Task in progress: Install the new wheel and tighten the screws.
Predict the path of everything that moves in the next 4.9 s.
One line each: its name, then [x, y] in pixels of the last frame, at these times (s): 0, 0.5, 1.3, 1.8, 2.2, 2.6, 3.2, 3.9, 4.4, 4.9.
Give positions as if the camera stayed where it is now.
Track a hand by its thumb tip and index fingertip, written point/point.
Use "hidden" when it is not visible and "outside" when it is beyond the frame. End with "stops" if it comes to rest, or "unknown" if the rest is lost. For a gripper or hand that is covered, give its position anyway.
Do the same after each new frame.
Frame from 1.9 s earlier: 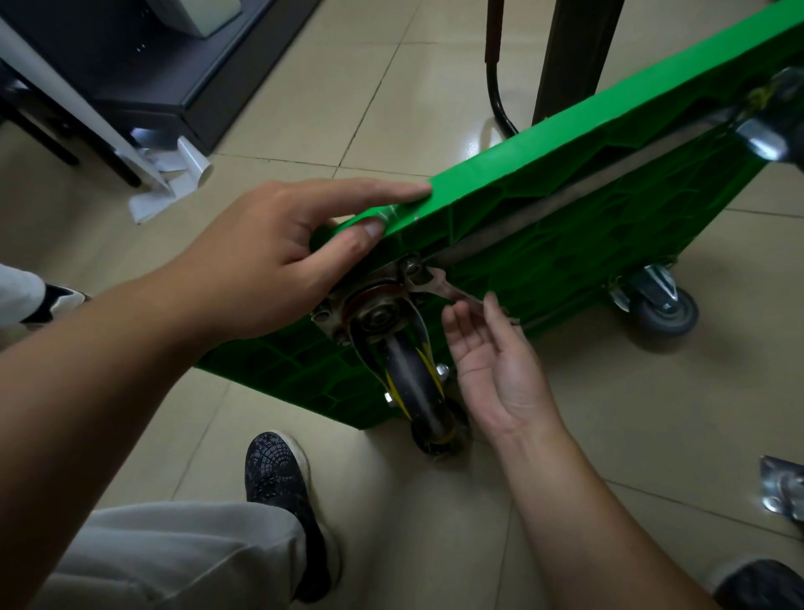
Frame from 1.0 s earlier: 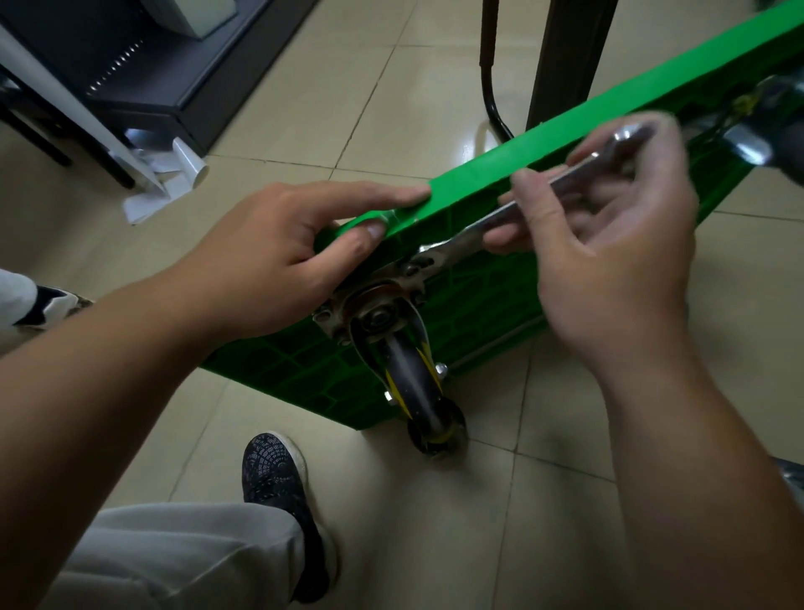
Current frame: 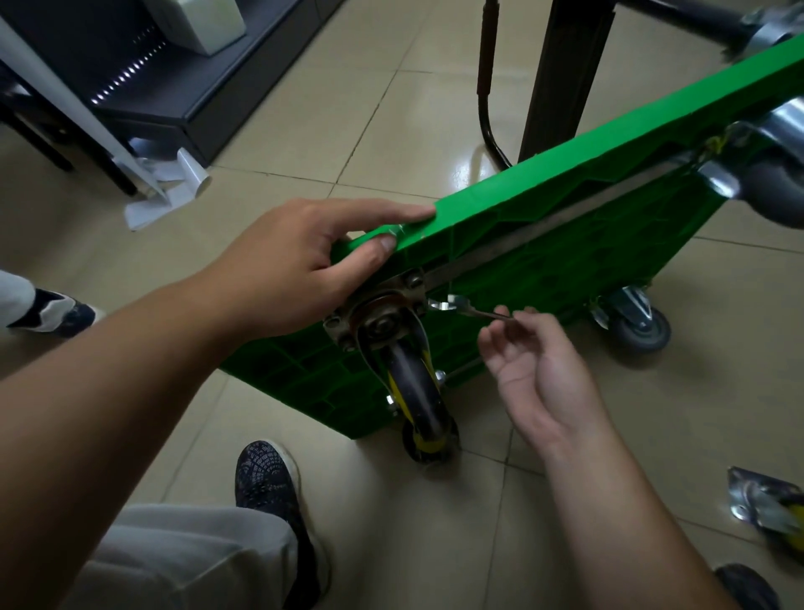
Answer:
silver double open-end wrench: [484, 314] [534, 308] [548, 294] [497, 308] [478, 312] [462, 314] [480, 288] [529, 271] [487, 302] [468, 313]
left hand: [396, 238]/[438, 201] [401, 238]/[444, 201] [404, 256]/[434, 206] stops
right hand: [508, 314]/[513, 307] [558, 302]/[543, 293] [599, 332]/[599, 320] [528, 324]/[536, 315] [504, 322]/[515, 320] [475, 329]/[478, 324] [508, 291]/[515, 282] [563, 263]/[583, 254] [522, 315]/[526, 312] [494, 325]/[497, 321]

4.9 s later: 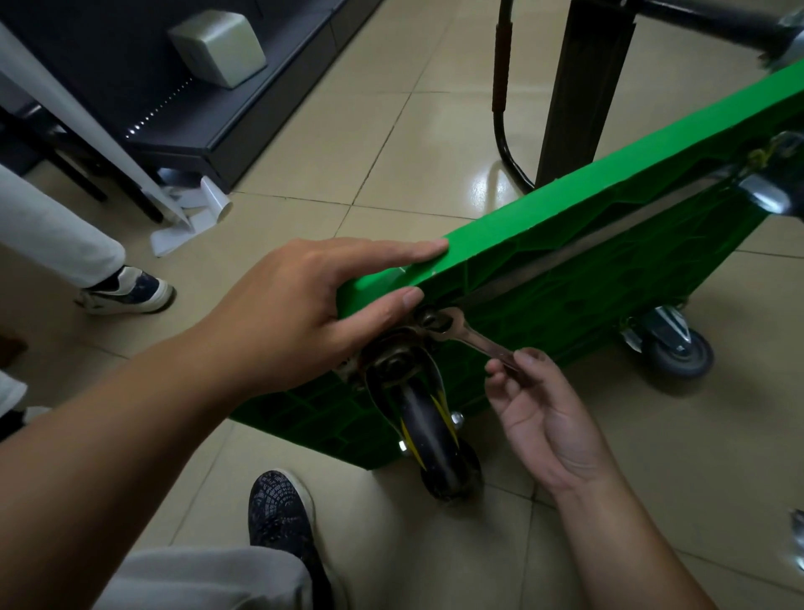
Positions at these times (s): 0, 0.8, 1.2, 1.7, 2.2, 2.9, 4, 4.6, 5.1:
silver double open-end wrench: [486, 346] [455, 362] [485, 336] [548, 244] [500, 343] [454, 358] [502, 347] [472, 354] [490, 347]
left hand: [417, 296]/[445, 238] [406, 321]/[449, 239] [398, 319]/[441, 237] [397, 317]/[441, 239] [396, 321]/[438, 234] [420, 327]/[443, 239] [417, 340]/[448, 241] [418, 336]/[440, 245] [429, 321]/[436, 247]
right hand: [515, 359]/[519, 355] [462, 375]/[444, 363] [511, 348]/[515, 341] [548, 243]/[579, 213] [530, 356]/[536, 353] [461, 370]/[446, 358] [536, 348]/[549, 340] [481, 362]/[484, 362] [506, 356]/[515, 354]

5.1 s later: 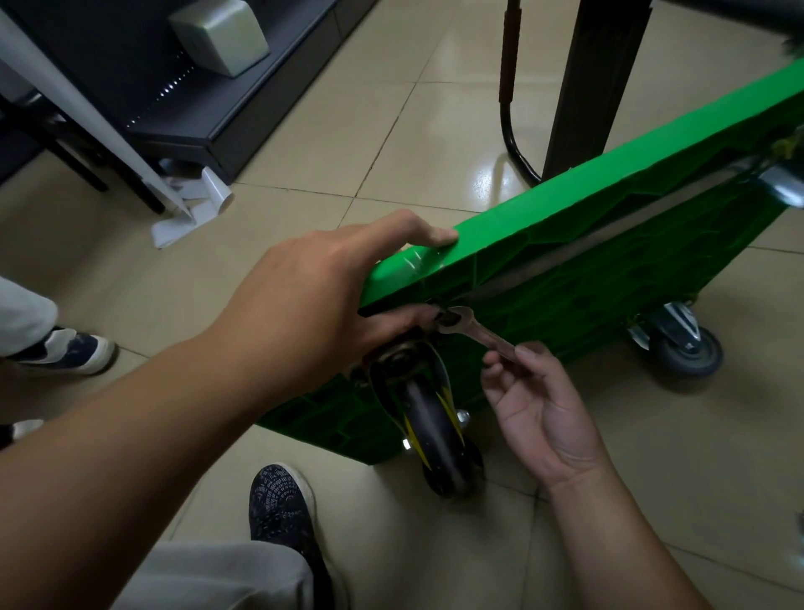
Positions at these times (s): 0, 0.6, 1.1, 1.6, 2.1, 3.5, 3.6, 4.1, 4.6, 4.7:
silver double open-end wrench: [496, 343] [535, 333] [506, 307] [504, 338] [501, 325] [597, 286] [609, 236] [544, 236] [516, 274] [529, 266]
left hand: [436, 316]/[444, 238] [441, 329]/[444, 237] [417, 295]/[456, 234] [411, 290]/[446, 234] [412, 289]/[446, 234] [421, 284]/[452, 231] [422, 282]/[452, 230] [431, 328]/[452, 239] [447, 335]/[443, 243] [449, 333]/[442, 242]
right hand: [513, 352]/[523, 351] [560, 340]/[571, 328] [457, 309]/[461, 306] [430, 339]/[449, 333] [451, 306]/[454, 332] [661, 180]/[622, 239] [723, 85]/[670, 165] [589, 117]/[580, 213] [537, 203]/[492, 258] [544, 206]/[504, 258]

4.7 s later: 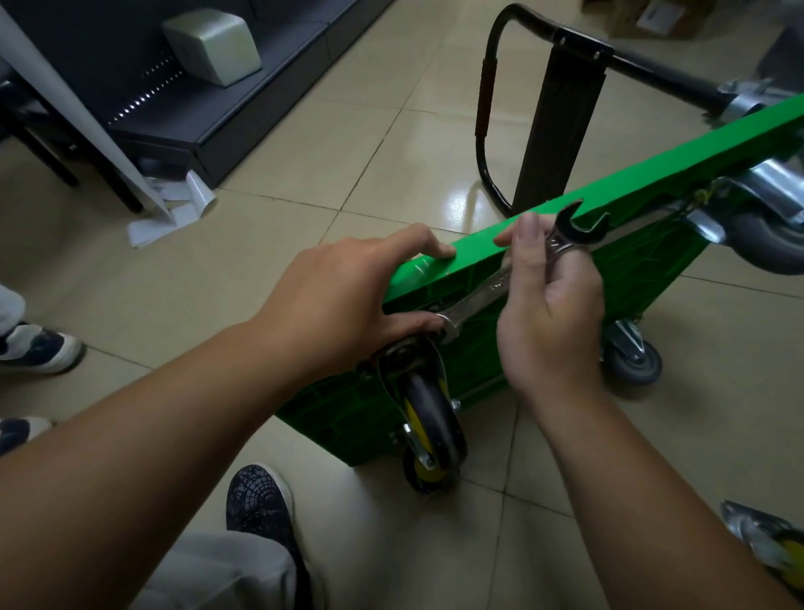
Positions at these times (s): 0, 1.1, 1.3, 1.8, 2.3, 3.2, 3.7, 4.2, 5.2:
silver double open-end wrench: [515, 270] [524, 249] [500, 231] [440, 253] [520, 257] [472, 236] [517, 284] [471, 336] [415, 251]
left hand: [450, 323]/[444, 250] [431, 321]/[443, 247] [434, 324]/[442, 249] [432, 324]/[433, 279] [430, 319]/[448, 233] [423, 319]/[438, 236] [435, 315]/[445, 233] [437, 319]/[450, 233] [386, 261]/[439, 272]
right hand: [529, 225]/[495, 265] [524, 207]/[509, 247] [478, 222]/[483, 236] [409, 249]/[420, 248] [525, 234]/[516, 249] [444, 232]/[453, 238] [531, 267]/[513, 281] [484, 332]/[455, 327] [390, 248]/[402, 239]

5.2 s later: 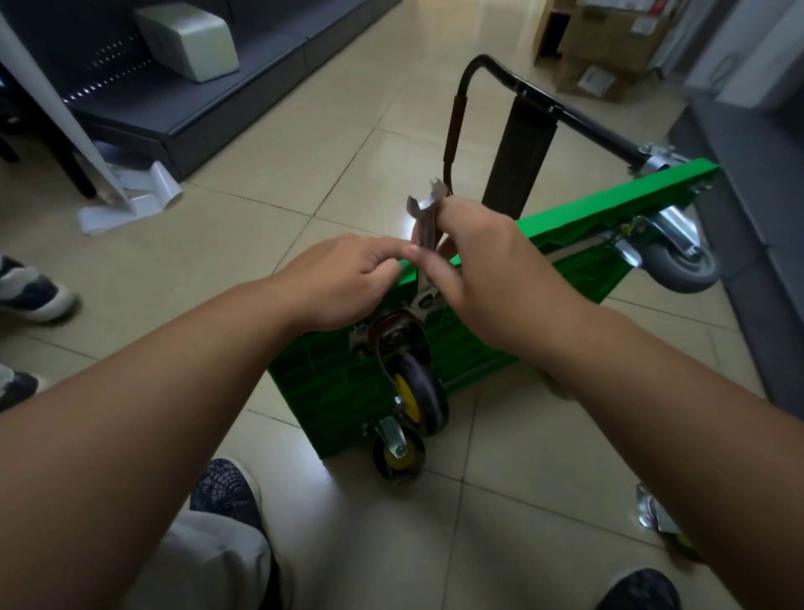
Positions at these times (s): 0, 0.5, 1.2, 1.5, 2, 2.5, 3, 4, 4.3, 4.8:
silver double open-end wrench: [427, 249] [416, 303] [489, 271] [480, 301] [513, 312] [473, 253] [410, 282] [487, 283] [456, 318] [531, 283]
left hand: [397, 257]/[439, 269] [394, 258]/[439, 243] [409, 264]/[442, 235] [419, 288]/[441, 236] [404, 288]/[438, 238] [406, 263]/[440, 239] [405, 264]/[446, 256] [394, 257]/[435, 238] stops
right hand: [409, 245]/[416, 239] [412, 300]/[422, 300] [499, 255]/[505, 252] [490, 291]/[481, 292] [527, 306]/[523, 308] [465, 253]/[486, 238] [409, 286]/[416, 265] [498, 271]/[502, 275] [469, 312]/[456, 315] [540, 274]/[548, 276]

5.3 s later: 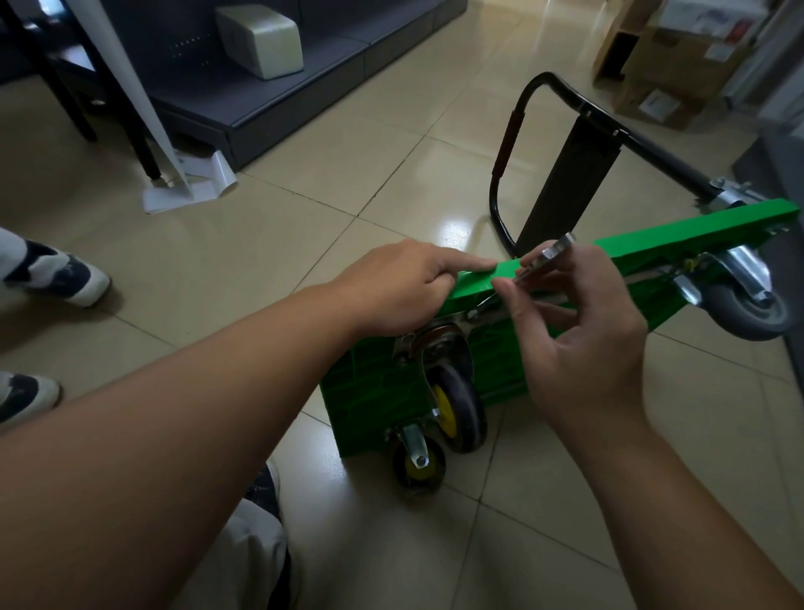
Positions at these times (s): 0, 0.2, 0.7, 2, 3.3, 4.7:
silver double open-end wrench: [519, 277] [501, 274] [507, 272] [587, 329] [515, 253] [536, 309]
left hand: [447, 268]/[495, 257] [448, 270]/[494, 265] [449, 266]/[500, 255] [452, 266]/[497, 256] [448, 271]/[484, 259] [462, 281]/[486, 262]
right hand: [509, 279]/[528, 268] [491, 277]/[512, 261] [497, 268]/[518, 255] [596, 323]/[604, 326] [496, 252]/[520, 236] [556, 295]/[550, 299]

